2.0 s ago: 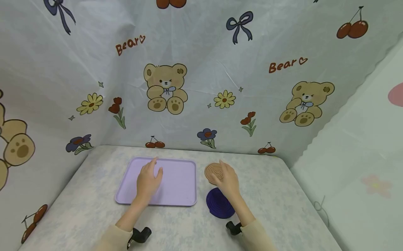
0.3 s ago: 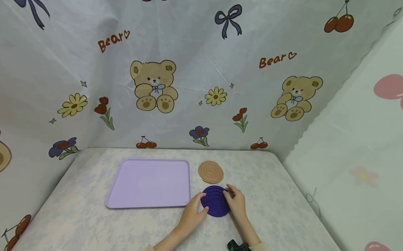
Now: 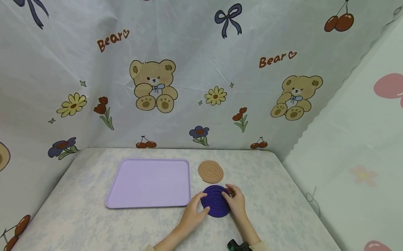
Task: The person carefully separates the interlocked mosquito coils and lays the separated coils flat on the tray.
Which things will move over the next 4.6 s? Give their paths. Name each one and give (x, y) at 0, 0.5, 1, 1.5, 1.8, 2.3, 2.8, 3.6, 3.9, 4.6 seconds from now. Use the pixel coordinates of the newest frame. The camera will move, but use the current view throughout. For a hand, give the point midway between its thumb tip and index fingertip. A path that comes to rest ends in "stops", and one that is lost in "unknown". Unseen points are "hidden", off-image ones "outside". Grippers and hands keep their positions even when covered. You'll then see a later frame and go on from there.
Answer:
purple mosquito coil: (215, 201) (214, 202) (214, 204) (217, 203) (214, 196) (198, 178) (179, 170) (165, 164) stops
purple mosquito coil: (215, 201) (214, 202) (214, 204) (217, 203) (214, 196) (198, 178) (179, 170) (166, 164) stops
left hand: (210, 202) (211, 203) (210, 202) (209, 201) (203, 193) (184, 177) (165, 167) (149, 162) stops
right hand: (227, 190) (227, 190) (225, 188) (227, 186) (225, 180) (210, 164) (193, 158) (186, 161) stops

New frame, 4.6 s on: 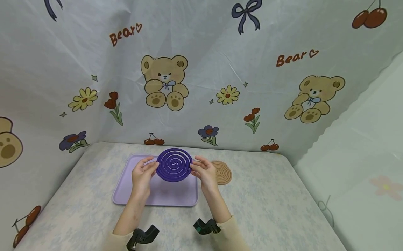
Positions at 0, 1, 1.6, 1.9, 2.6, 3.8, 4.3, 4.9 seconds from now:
purple mosquito coil: (173, 165) (165, 161) (154, 163) (151, 165) (149, 169) stops
left hand: (158, 160) (149, 159) (141, 163) (139, 166) stops

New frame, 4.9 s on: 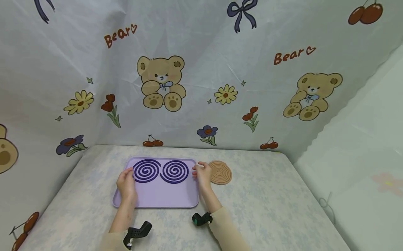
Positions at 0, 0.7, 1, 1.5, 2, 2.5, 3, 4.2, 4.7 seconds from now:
tan interlocked mosquito coils: (219, 172) (219, 172) (219, 172) (219, 173) (220, 173) (218, 172) (214, 168) (183, 170) (177, 170)
left hand: (135, 170) (163, 168) (181, 164) (206, 166) (212, 166) (211, 168) (204, 166) (169, 170) (161, 170)
right hand: (199, 165) (219, 164) (225, 166) (234, 166) (237, 167) (233, 168) (230, 165) (202, 166) (197, 167)

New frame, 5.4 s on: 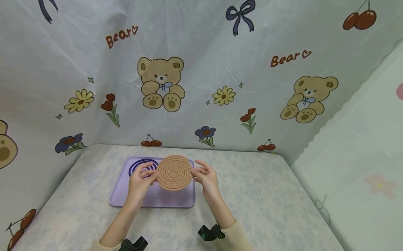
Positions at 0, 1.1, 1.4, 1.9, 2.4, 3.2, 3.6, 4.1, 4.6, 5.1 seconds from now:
tan interlocked mosquito coils: (174, 172) (174, 170) (174, 170) (174, 173) (173, 175) (172, 172) (173, 171) (175, 174) (175, 175) (174, 182)
left hand: (158, 168) (157, 168) (157, 167) (161, 168) (160, 169) (155, 168) (158, 167) (159, 166) (162, 167) (166, 173)
right hand: (196, 165) (197, 162) (195, 164) (193, 168) (192, 167) (195, 163) (197, 162) (193, 165) (191, 167) (188, 172)

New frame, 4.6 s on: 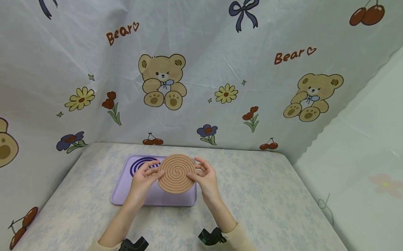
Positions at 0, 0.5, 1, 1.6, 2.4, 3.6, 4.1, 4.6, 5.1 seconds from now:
tan interlocked mosquito coils: (177, 174) (176, 181) (175, 178) (172, 175) (173, 174) (174, 174) (175, 174) (173, 163) (176, 168)
left hand: (164, 166) (167, 172) (161, 166) (156, 165) (156, 165) (157, 166) (158, 168) (155, 165) (159, 163)

